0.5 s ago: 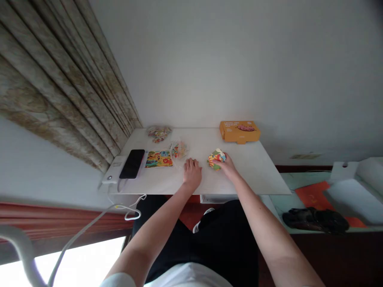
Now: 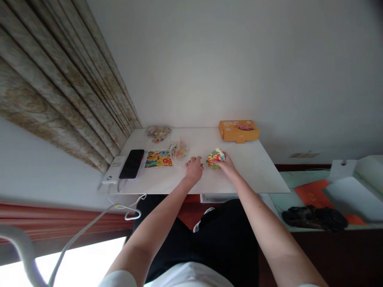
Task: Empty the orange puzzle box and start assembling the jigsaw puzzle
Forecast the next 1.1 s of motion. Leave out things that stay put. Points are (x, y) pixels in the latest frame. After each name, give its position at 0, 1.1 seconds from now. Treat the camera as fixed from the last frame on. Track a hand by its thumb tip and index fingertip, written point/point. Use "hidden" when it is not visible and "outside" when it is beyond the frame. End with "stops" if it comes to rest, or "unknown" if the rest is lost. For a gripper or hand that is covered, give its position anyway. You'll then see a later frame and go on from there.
stack of colorful puzzle pieces: (215, 158) (205, 167)
right hand: (211, 160)/(217, 155) (201, 165)/(204, 163)

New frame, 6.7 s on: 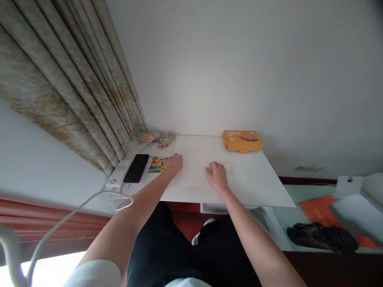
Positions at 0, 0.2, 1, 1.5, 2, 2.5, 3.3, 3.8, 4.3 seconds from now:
colorful folded picture leaflet: (160, 164) (161, 164) (190, 155) (200, 164) (194, 170) (194, 171) (190, 171) (185, 171) (184, 171)
left hand: (179, 161)/(181, 160) (179, 161)/(181, 161) (176, 156)/(172, 148) (205, 180)/(204, 165) (205, 170)/(202, 171) (202, 173)/(201, 175) (199, 167)/(199, 170) (197, 175)/(195, 176) (193, 175)/(194, 178)
right hand: (208, 168)/(208, 165) (208, 168)/(209, 165) (203, 167)/(207, 160) (212, 164)/(208, 163) (203, 177)/(201, 168) (204, 176)/(201, 169) (200, 179)/(206, 169) (202, 177)/(203, 169) (201, 177)/(203, 171)

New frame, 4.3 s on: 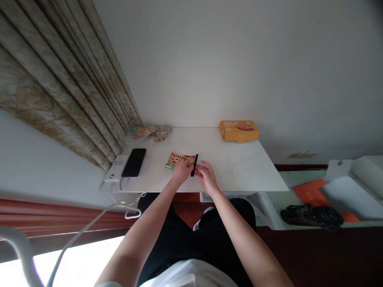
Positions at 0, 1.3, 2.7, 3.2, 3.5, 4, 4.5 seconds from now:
colorful folded picture leaflet: (182, 163) (185, 167) (182, 160) (163, 159) stops
right hand: (198, 168)/(200, 162) (197, 158)/(196, 154) (191, 161)/(195, 159) (172, 159)/(175, 151) (189, 164)/(188, 159) (247, 150)/(251, 147) (252, 150)/(260, 144)

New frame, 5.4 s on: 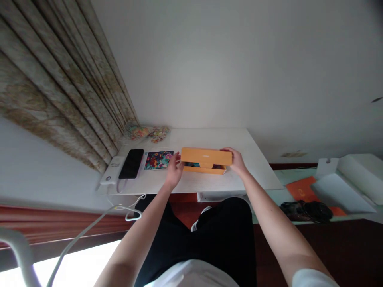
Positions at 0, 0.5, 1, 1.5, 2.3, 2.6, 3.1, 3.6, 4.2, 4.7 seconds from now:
orange puzzle box: (205, 160) (206, 160) (208, 148) (209, 142) (210, 156) (209, 149) (215, 135) (214, 150) (209, 146) (211, 145)
pile of orange-backed jigsaw pieces: (194, 165) (204, 163) (206, 151) (208, 151) hidden hidden (208, 157) stops
few teal jigsaw pieces: hidden hidden hidden hidden hidden hidden (212, 145) (213, 159) (208, 154) (210, 156)
left hand: (183, 161)/(180, 152) (186, 156)/(185, 158) (188, 142)/(189, 136) (192, 145)/(189, 134) (188, 156)/(190, 145) (186, 145)/(189, 140) (199, 132)/(196, 120) (198, 140)/(198, 139) (205, 157)/(210, 151) (208, 155)/(211, 153)
right hand: (221, 155)/(220, 152) (220, 146)/(219, 148) (225, 131)/(221, 137) (226, 131)/(225, 141) (224, 160)/(222, 150) (221, 159)/(222, 145) (237, 127)/(234, 126) (230, 135)/(229, 136) (227, 133)/(226, 141) (229, 133)/(229, 142)

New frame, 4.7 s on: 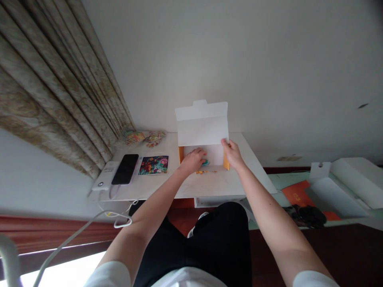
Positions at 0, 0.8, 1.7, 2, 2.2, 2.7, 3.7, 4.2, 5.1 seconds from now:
orange puzzle box: (204, 151) (225, 141) (236, 143) (230, 144) (231, 143) (229, 140) (230, 135) stops
pile of orange-backed jigsaw pieces: (202, 171) (202, 171) (202, 171) (202, 171) (202, 171) (202, 171) (200, 156) (199, 160) (199, 161)
few teal jigsaw pieces: (205, 161) (194, 155) (190, 157) (192, 157) (191, 157) (192, 157) (192, 157) hidden hidden
left hand: (203, 160)/(206, 158) (196, 153)/(199, 153) (188, 157)/(189, 154) (188, 156)/(189, 154) (189, 157)/(190, 155) (189, 159)/(190, 157) (193, 159)/(193, 156) (188, 156)/(189, 157) (198, 168)/(198, 160)
right hand: (222, 139)/(223, 147) (250, 132)/(246, 140) (251, 146)/(252, 148) (242, 153)/(241, 150) (228, 155)/(232, 149) (240, 148)/(235, 145) (216, 162)/(217, 159) (207, 167)/(211, 160) (204, 169)/(202, 161)

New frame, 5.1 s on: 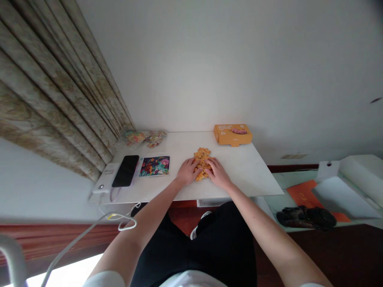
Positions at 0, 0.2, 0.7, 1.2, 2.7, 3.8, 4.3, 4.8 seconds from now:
handful of multicolored jigsaw pieces: hidden hidden hidden (199, 154) (199, 161) (198, 154) (196, 147) (187, 148)
left hand: (201, 168)/(200, 161) (203, 178)/(202, 162) (200, 174)/(202, 163) (198, 158)/(199, 152) (197, 167)/(197, 159) (194, 157)/(197, 155) (197, 150)/(197, 147) (194, 145)/(189, 145)
right hand: (207, 169)/(204, 161) (208, 167)/(207, 159) (207, 168)/(202, 162) (200, 158)/(196, 151) (202, 167)/(195, 163) (203, 157)/(197, 155) (197, 148)/(198, 144) (194, 143)/(196, 143)

